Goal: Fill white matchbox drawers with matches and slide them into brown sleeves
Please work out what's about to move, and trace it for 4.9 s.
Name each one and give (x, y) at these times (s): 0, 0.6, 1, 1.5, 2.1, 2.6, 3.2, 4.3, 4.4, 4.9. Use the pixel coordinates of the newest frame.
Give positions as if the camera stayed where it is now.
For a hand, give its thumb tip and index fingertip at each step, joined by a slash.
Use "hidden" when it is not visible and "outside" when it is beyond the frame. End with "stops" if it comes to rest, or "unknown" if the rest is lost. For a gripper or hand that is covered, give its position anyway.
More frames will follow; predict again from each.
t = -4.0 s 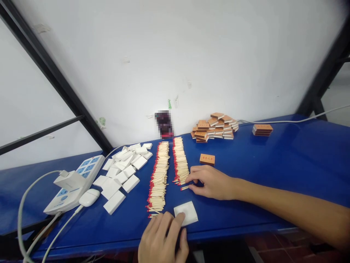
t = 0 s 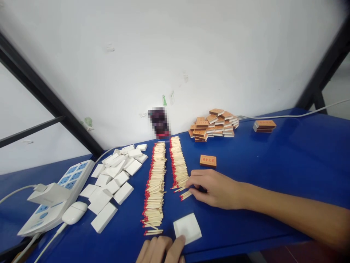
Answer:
right hand: (193, 190)/(190, 194) (192, 193)/(187, 198) (191, 193)/(186, 199) (191, 195)/(190, 202) (198, 191)/(188, 191) (197, 192)/(190, 193) (196, 196)/(189, 200) (190, 195)/(191, 197) stops

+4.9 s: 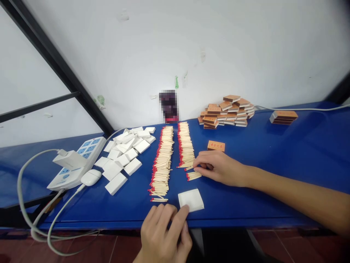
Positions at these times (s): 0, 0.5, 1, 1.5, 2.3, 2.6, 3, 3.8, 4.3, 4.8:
right hand: (196, 168)/(196, 172) (196, 171)/(195, 176) (196, 174)/(185, 169) (199, 172)/(187, 172) (201, 171)/(189, 173) (202, 171)/(191, 174) (202, 170)/(192, 174) (198, 175)/(190, 172) (197, 173)/(190, 171) (195, 171)/(192, 173)

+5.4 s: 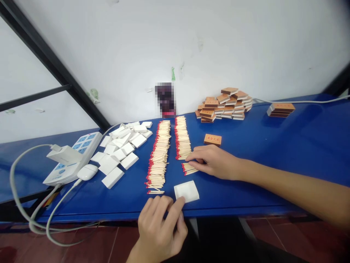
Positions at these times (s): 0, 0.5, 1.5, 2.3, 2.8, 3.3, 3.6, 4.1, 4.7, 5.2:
small bunch of red-tipped matches: (190, 168) (189, 168) (191, 168) (192, 168) (192, 167) (189, 194) (189, 196) stops
left hand: (176, 210)/(183, 199) (176, 210)/(183, 200) (175, 207)/(176, 190) (174, 206)/(176, 188) (175, 206)/(175, 185) (179, 205)/(177, 188) stops
right hand: (189, 164)/(187, 166) (189, 163)/(187, 167) (194, 170)/(191, 172) (195, 170)/(194, 173) (195, 169)/(196, 172) (194, 195)/(192, 198) (193, 198)/(194, 199) (195, 190)/(195, 193) (197, 198)/(191, 198) (200, 191)/(191, 196)

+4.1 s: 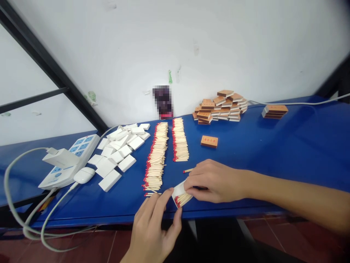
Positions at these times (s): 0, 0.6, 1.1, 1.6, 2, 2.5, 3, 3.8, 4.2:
single red-tipped match: (190, 170) (190, 170) (190, 170) (190, 170) (190, 171) (185, 175) (184, 196) hidden hidden
right hand: (190, 192)/(191, 196) (193, 200)/(187, 200) (196, 193)/(187, 199) (195, 174)/(188, 176) (192, 171)/(194, 173) (188, 176)/(188, 178) (188, 179)/(190, 180) (190, 167)/(180, 163) (187, 165)/(177, 162)

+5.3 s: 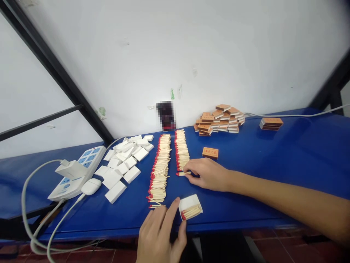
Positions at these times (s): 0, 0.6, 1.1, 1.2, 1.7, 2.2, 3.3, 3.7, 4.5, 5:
right hand: (188, 175)/(188, 177) (192, 179)/(190, 181) (191, 179)/(187, 180) (191, 180)/(187, 182) (191, 181)/(186, 182) (190, 182)/(183, 181) (192, 182)/(193, 184) (192, 180)/(192, 182) (192, 182)/(190, 184) (192, 182)/(189, 186)

